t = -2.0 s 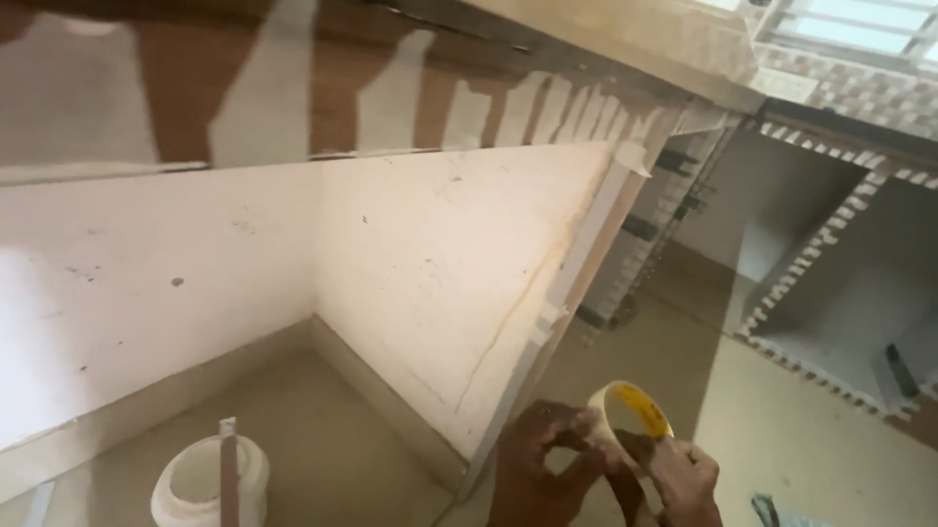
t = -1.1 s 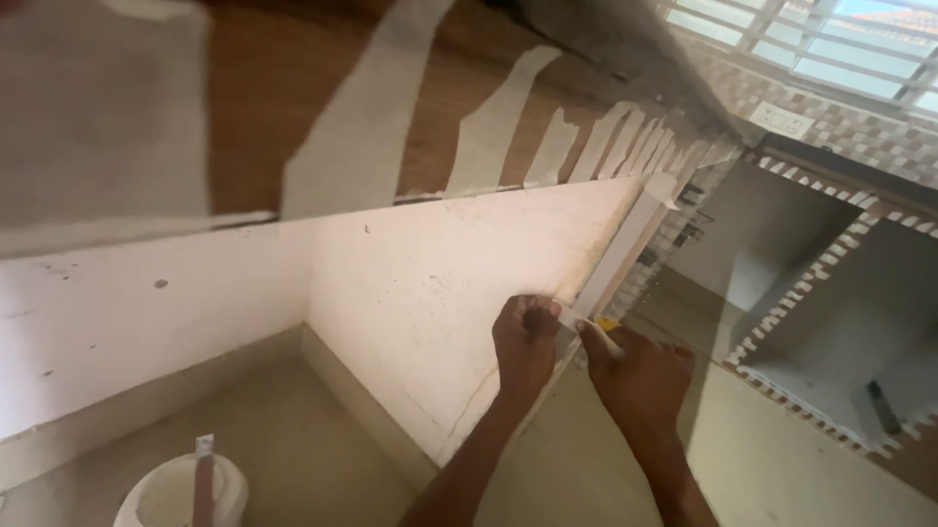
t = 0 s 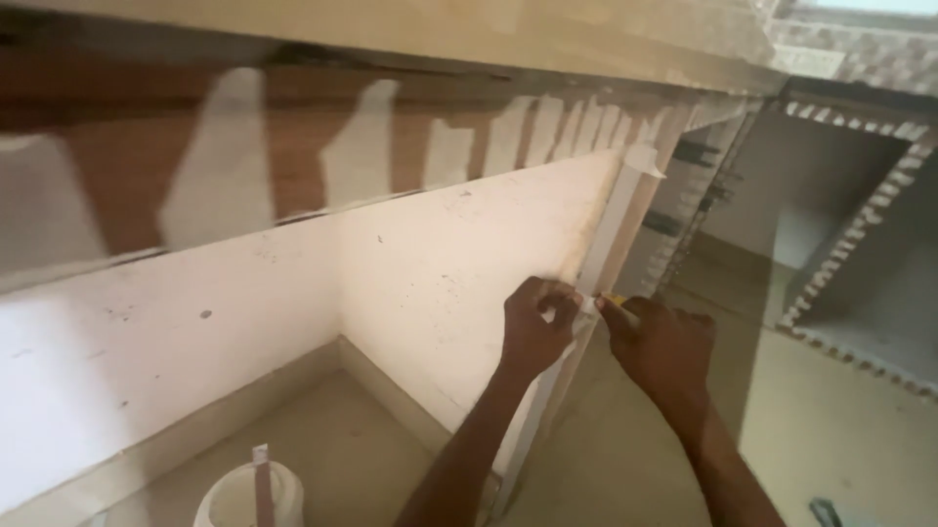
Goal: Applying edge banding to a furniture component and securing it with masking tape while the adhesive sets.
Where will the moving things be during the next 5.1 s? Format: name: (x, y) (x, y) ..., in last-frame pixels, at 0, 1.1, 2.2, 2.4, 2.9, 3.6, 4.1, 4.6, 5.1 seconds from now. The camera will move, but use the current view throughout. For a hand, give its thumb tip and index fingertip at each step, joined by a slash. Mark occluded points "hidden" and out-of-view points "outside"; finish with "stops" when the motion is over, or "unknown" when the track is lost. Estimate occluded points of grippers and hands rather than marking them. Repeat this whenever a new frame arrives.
roll of masking tape with yellow core: (619, 309) (639, 434) outside (652, 500) (664, 489) (630, 317) (614, 292) (623, 285) (622, 285)
left hand: (574, 297)/(568, 294) (596, 285)/(567, 284) (586, 311)/(538, 267) (585, 349)/(547, 315) outside/(628, 502) (560, 288)/(559, 295) (553, 271)/(554, 277) (536, 266)/(523, 259) (584, 296)/(572, 271)
right hand: (603, 307)/(620, 310) (638, 402)/(649, 436) outside outside/(654, 524) outside/(648, 521) (601, 319)/(627, 315) (586, 288)/(606, 282) (595, 286)/(611, 281) (597, 290)/(606, 280)

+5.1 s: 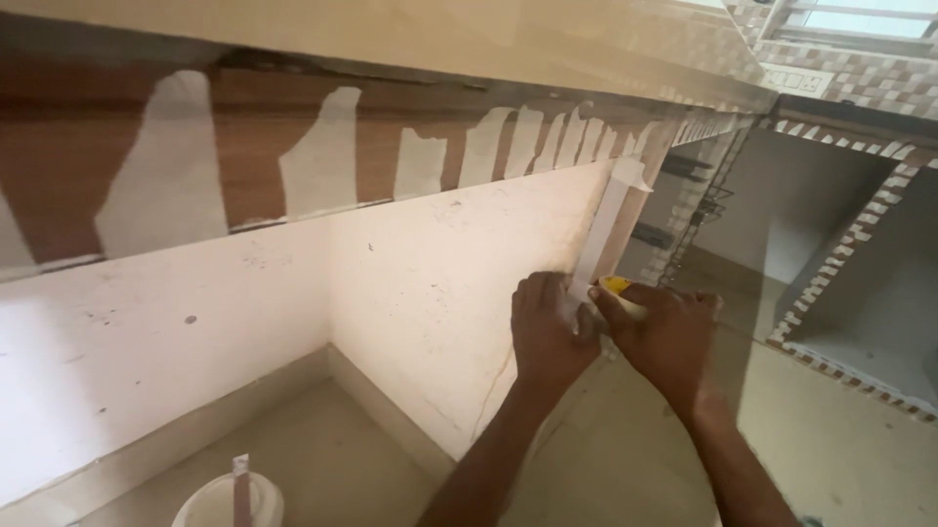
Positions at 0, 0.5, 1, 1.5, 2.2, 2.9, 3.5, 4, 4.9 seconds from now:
roll of masking tape with yellow core: (620, 297) (629, 296) (615, 315) (655, 460) (705, 454) (646, 328) (625, 278) (635, 275) (645, 275)
left hand: (581, 308)/(570, 282) (592, 291)/(567, 278) (601, 280)/(570, 279) (607, 268)/(569, 262) (689, 496)/(675, 452) (565, 298)/(566, 307) (559, 257)/(556, 257) (581, 270)/(575, 256) (606, 264)/(577, 255)
right hand: (595, 301)/(604, 292) (602, 291)/(623, 294) (607, 294)/(620, 308) (670, 423)/(665, 449) (696, 509)/(694, 454) (617, 326)/(647, 333) (595, 271)/(626, 269) (605, 270)/(633, 287) (617, 261)/(628, 278)

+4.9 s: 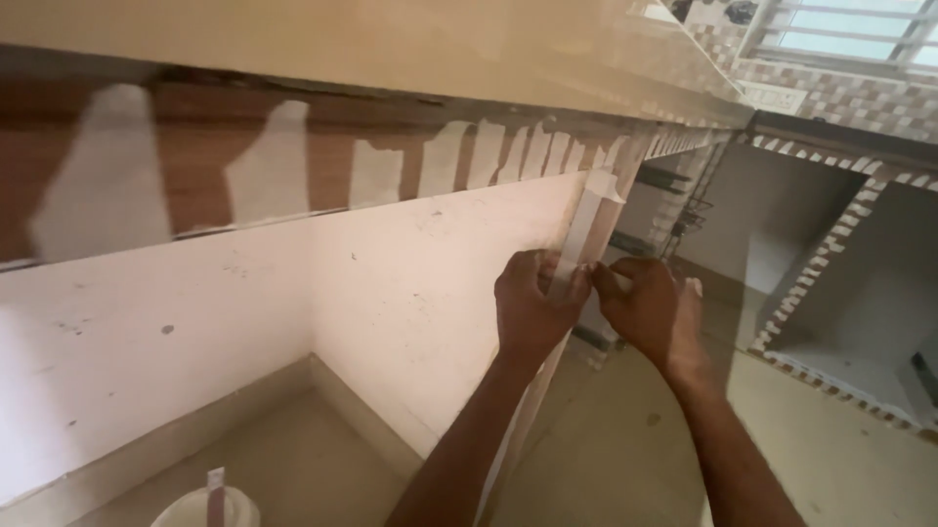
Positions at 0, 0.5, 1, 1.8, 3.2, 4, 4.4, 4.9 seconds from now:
roll of masking tape with yellow core: (621, 281) (623, 403) outside (657, 476) (605, 258) (612, 247) (609, 253) (618, 280)
left hand: (584, 270)/(556, 261) (582, 262)/(553, 259) (572, 261)/(534, 228) (623, 513)/(623, 500) (512, 231)/(511, 221) (558, 243)/(557, 230) (569, 245)/(549, 236) (592, 236)/(565, 229)
right hand: (595, 267)/(605, 284) (624, 370)/(636, 380) outside outside/(645, 494) (577, 248)/(609, 268) (583, 238)/(607, 255) (580, 240)/(611, 262) (607, 237)/(615, 254)

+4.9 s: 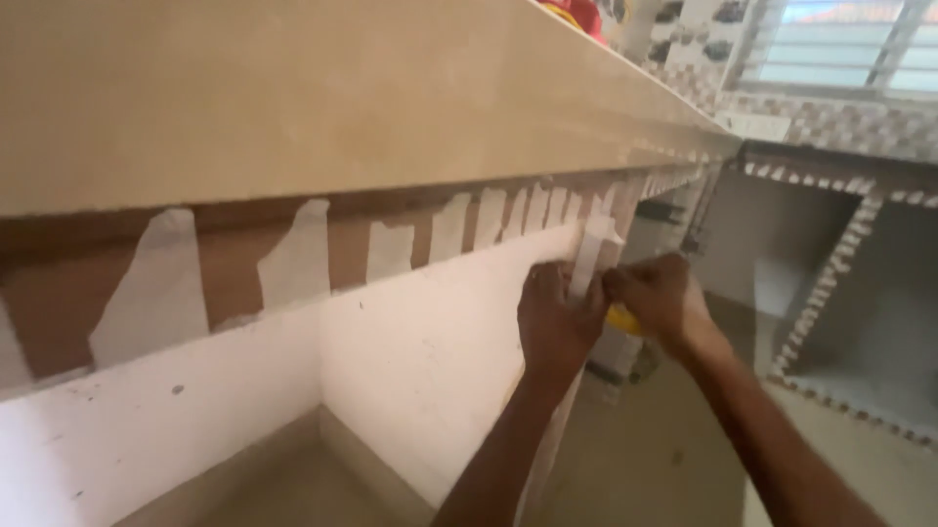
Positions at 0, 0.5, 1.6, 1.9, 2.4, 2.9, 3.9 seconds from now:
roll of masking tape with yellow core: (626, 316) (737, 421) (694, 413) (686, 417) (631, 333) (617, 271) (624, 270)
left hand: (599, 276)/(572, 270) (612, 271)/(563, 267) (551, 290)/(557, 297) (658, 447)/(642, 408) (586, 335)/(587, 342) (554, 254)/(550, 257) (565, 263)/(571, 255)
right hand: (613, 275)/(622, 291) (740, 379)/(730, 411) (725, 454)/(697, 427) (690, 478)/(682, 437) (643, 344)/(650, 345) (581, 267)/(624, 281) (586, 266)/(628, 281)

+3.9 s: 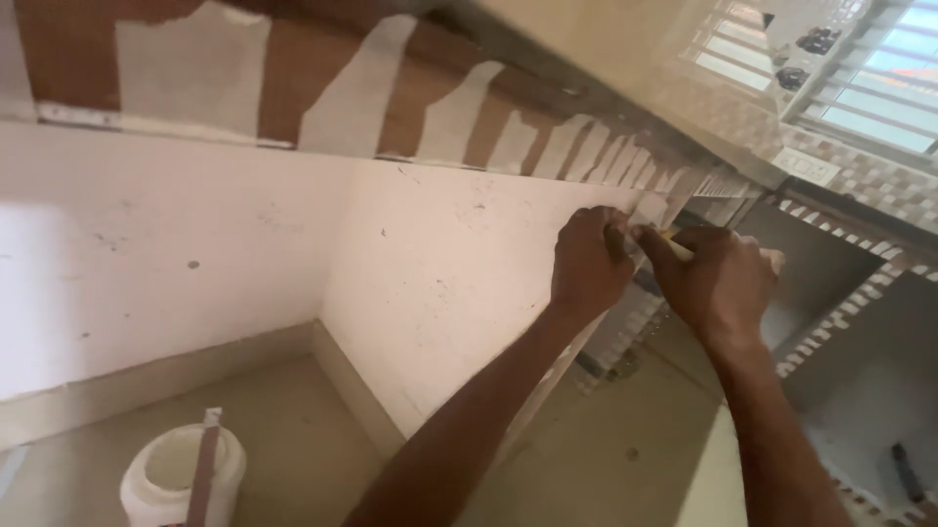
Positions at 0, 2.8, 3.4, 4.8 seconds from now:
roll of masking tape with yellow core: (671, 244) outside outside outside
left hand: (616, 228)/(622, 222) (638, 210)/(604, 221) (511, 478)/(508, 472) outside
right hand: (637, 233)/(671, 257) outside outside outside

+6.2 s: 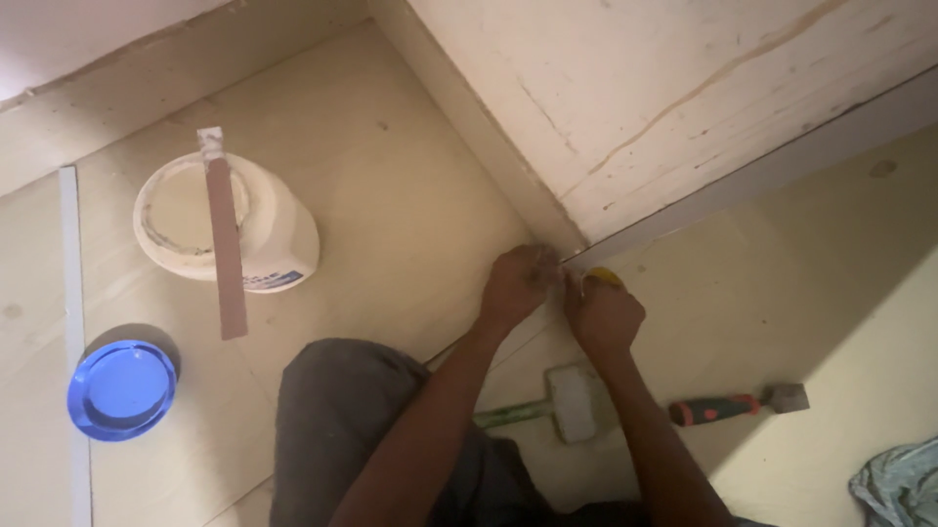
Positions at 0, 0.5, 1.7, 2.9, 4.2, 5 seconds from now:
roll of masking tape with yellow core: (599, 284) (600, 282) (603, 284) (613, 275) (674, 324) (636, 316)
left hand: (555, 272)/(552, 257) (560, 268)/(552, 256) (563, 274)/(557, 257) (581, 279)/(570, 272) (589, 268)/(573, 255) (601, 319)/(596, 321)
right hand: (568, 273)/(585, 299) (570, 276)/(584, 298) (572, 278)/(585, 300) (580, 295)/(593, 302) (663, 332)/(666, 326) (607, 342)/(610, 339)

